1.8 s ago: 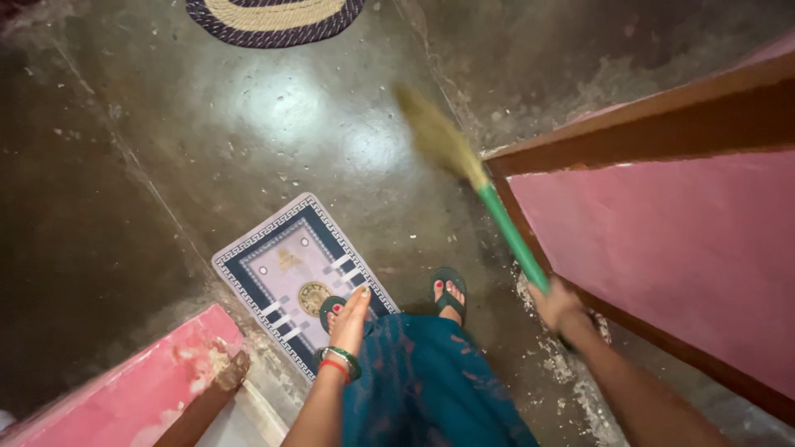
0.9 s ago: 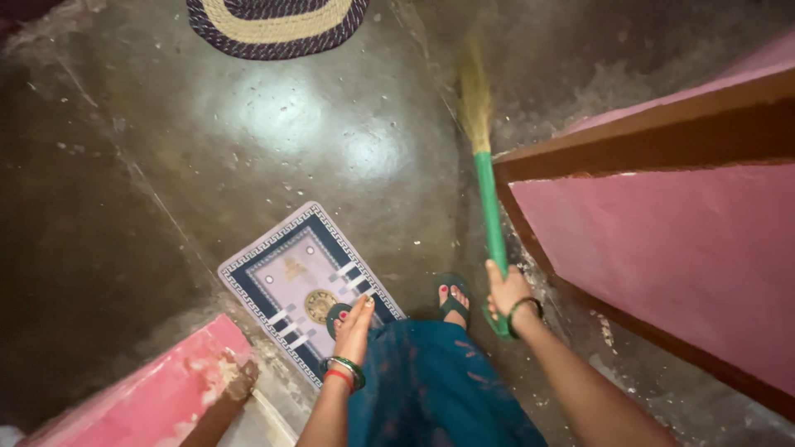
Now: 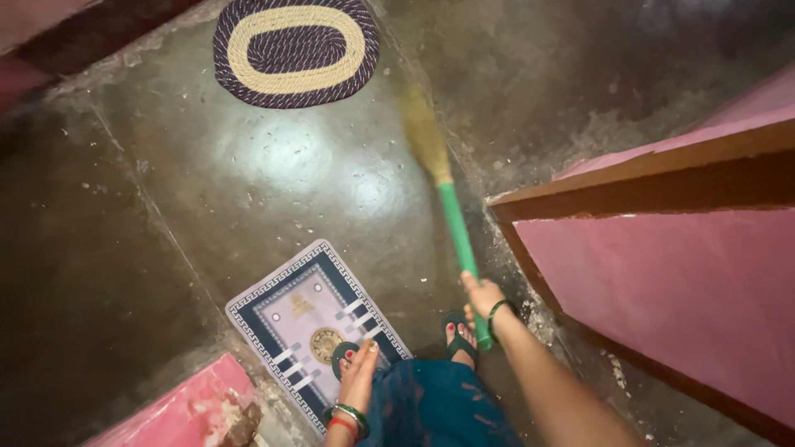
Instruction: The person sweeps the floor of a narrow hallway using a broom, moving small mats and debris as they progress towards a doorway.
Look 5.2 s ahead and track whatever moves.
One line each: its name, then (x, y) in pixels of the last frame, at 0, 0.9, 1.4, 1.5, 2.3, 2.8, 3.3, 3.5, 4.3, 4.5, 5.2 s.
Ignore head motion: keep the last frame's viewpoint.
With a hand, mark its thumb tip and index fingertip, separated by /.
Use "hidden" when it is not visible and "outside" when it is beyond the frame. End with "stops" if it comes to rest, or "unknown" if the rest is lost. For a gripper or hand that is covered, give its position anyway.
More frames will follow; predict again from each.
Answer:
grass broom with green handle: (446, 191) (268, 246) (417, 198) (431, 192) (516, 152) (449, 182) (544, 117) (484, 166) (440, 164) (465, 134) (453, 145)
left hand: (371, 350)/(368, 341) (290, 375)/(289, 368) (291, 324)/(302, 319) (305, 306)/(314, 298) (373, 236)/(368, 238) (356, 203)/(353, 209) (381, 132)/(373, 144) (392, 149)/(386, 157) (401, 126)/(395, 140) (398, 123)/(393, 138) (382, 120)/(376, 134)
right hand: (464, 273)/(467, 289) (317, 320)/(333, 329) (423, 285)/(421, 304) (424, 291)/(425, 308) (484, 243)/(472, 261) (402, 233)/(379, 245) (470, 173)/(442, 183) (434, 203)/(406, 207) (389, 206)/(363, 217) (417, 176)/(391, 183) (408, 194)/(384, 206)

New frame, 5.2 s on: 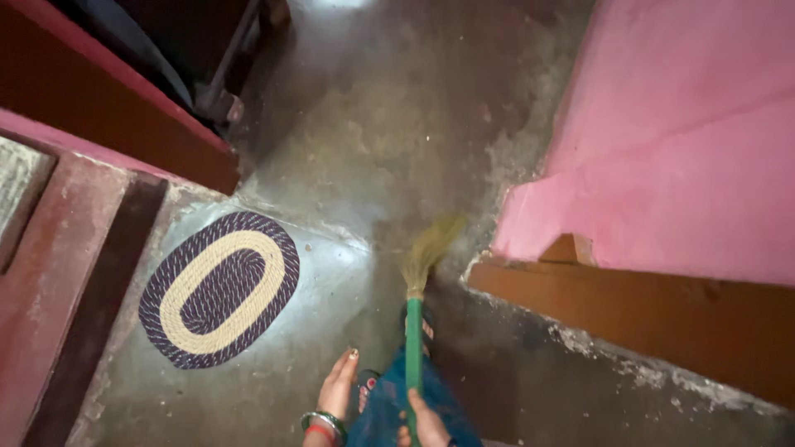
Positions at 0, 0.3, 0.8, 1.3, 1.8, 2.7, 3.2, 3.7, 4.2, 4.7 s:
grass broom with green handle: (414, 305) (417, 218) (423, 256) (472, 137) (407, 215) (387, 171) (397, 151) (372, 160) (467, 125) (335, 371)
left hand: (351, 356)/(351, 350) (362, 313)/(363, 313) (382, 297)/(382, 298) (376, 281)/(378, 284) (362, 295)/(364, 299) (355, 281)/(358, 288) (352, 280)/(357, 286) (344, 285)/(349, 291) (336, 301)/(341, 298) outside/(269, 437)
right hand: (414, 384)/(404, 412) (419, 274)/(411, 297) (457, 344)/(455, 364) (475, 227)/(478, 249) (446, 295)/(457, 310) (421, 247)/(435, 262) (432, 253)/(448, 266) (415, 233)/(423, 248) (477, 223)/(467, 241) (394, 435)/outside

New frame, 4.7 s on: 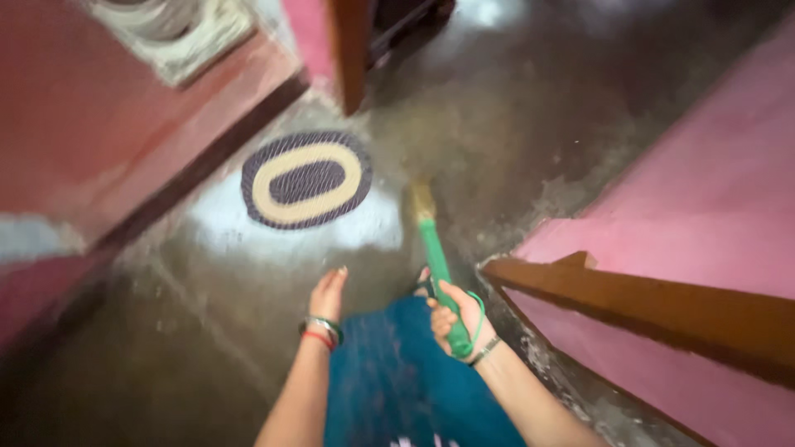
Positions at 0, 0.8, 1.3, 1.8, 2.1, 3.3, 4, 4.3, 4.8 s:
grass broom with green handle: (429, 231) outside outside outside outside outside outside outside outside
left hand: (344, 272)/(339, 270) outside outside outside outside outside outside outside outside
right hand: (444, 282)/(436, 302) outside outside outside outside outside outside outside outside

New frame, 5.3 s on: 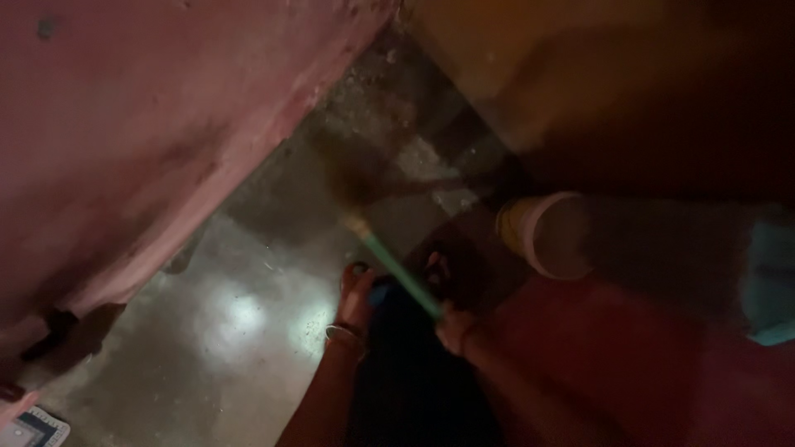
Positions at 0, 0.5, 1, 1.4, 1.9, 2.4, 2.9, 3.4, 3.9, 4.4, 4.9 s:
grass broom with green handle: (371, 243) (402, 206) (320, 286) (381, 206) (432, 197) (486, 187) (460, 213) (469, 291) (504, 310) (461, 248) (391, 350)
left hand: (369, 277)/(358, 268) (355, 278)/(337, 269) (355, 278)/(354, 277) (364, 269)/(354, 260) (441, 225)/(407, 219) (463, 211)/(445, 202) (483, 203)/(457, 190) (481, 279)/(467, 260) (519, 297)/(508, 273) (473, 291)/(471, 274) (445, 292)/(445, 278)
right hand: (442, 316)/(438, 314) (445, 310)/(450, 299) (402, 319)/(404, 332) (428, 296)/(436, 285) (453, 277)/(434, 291) (480, 239)/(467, 249) (475, 277)/(474, 277) (399, 338)/(385, 338) (442, 295)/(428, 291) (389, 212)/(373, 220) (362, 269)/(340, 270)

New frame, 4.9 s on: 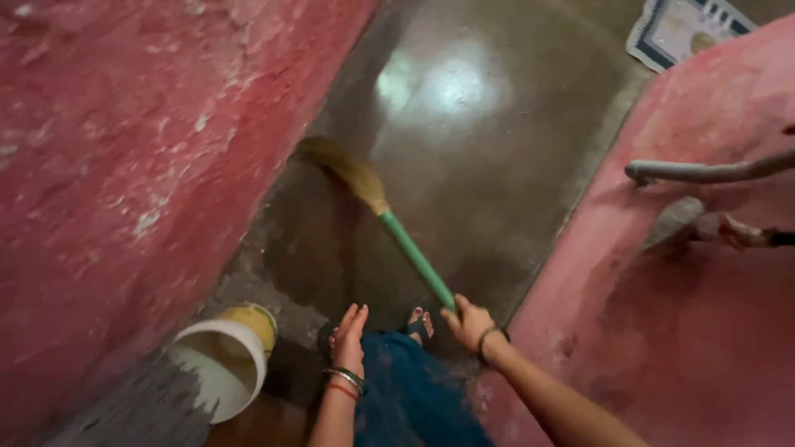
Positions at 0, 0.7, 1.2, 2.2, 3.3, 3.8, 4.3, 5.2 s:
grass broom with green handle: (389, 220) (413, 213) (421, 297) (398, 242) (422, 199) (457, 271) (363, 305) (323, 287)
left hand: (362, 310)/(354, 304) (365, 302)/(357, 298) (368, 319)/(357, 315) (366, 315)/(355, 310) (376, 308)/(347, 305) (366, 311)/(341, 309) (375, 314)/(351, 307) (344, 330)/(326, 325)
right hand: (445, 314)/(457, 297) (465, 312)/(475, 300) (493, 385)/(499, 359) (458, 325)/(469, 309) (456, 309)/(470, 291) (497, 375)/(504, 363) (448, 395)/(453, 367) (452, 300)/(435, 275)

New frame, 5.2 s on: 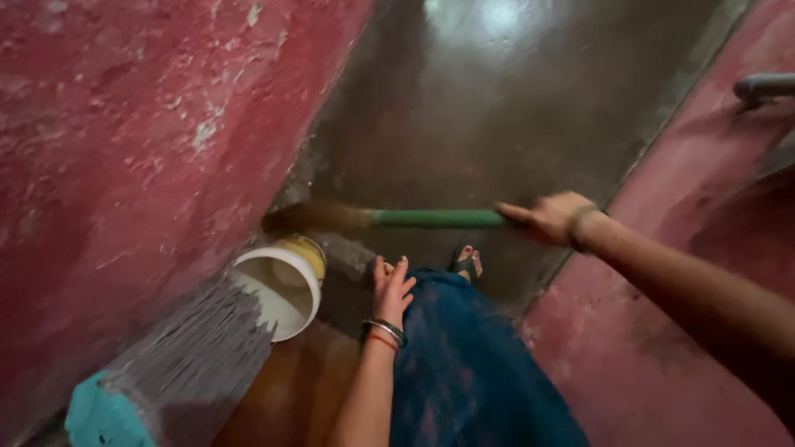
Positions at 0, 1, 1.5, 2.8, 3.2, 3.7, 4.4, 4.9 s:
grass broom with green handle: (379, 217) (434, 138) (466, 98) outside outside (490, 10) (535, 150) (489, 218)
left hand: (402, 260)/(380, 257) (363, 260)/(350, 261) (422, 199)/(396, 204) (423, 107)/(393, 112) (408, 96)/(384, 103) (420, 95)/(411, 102) (439, 162)/(430, 167) (447, 180)/(440, 184)
right hand: (519, 232)/(500, 206) (503, 246)/(514, 223) (534, 187)/(544, 172) (477, 112)/(485, 110) (472, 65)/(478, 66) (489, 124)/(501, 123) (530, 252)/(548, 243) (507, 342)/(522, 322)

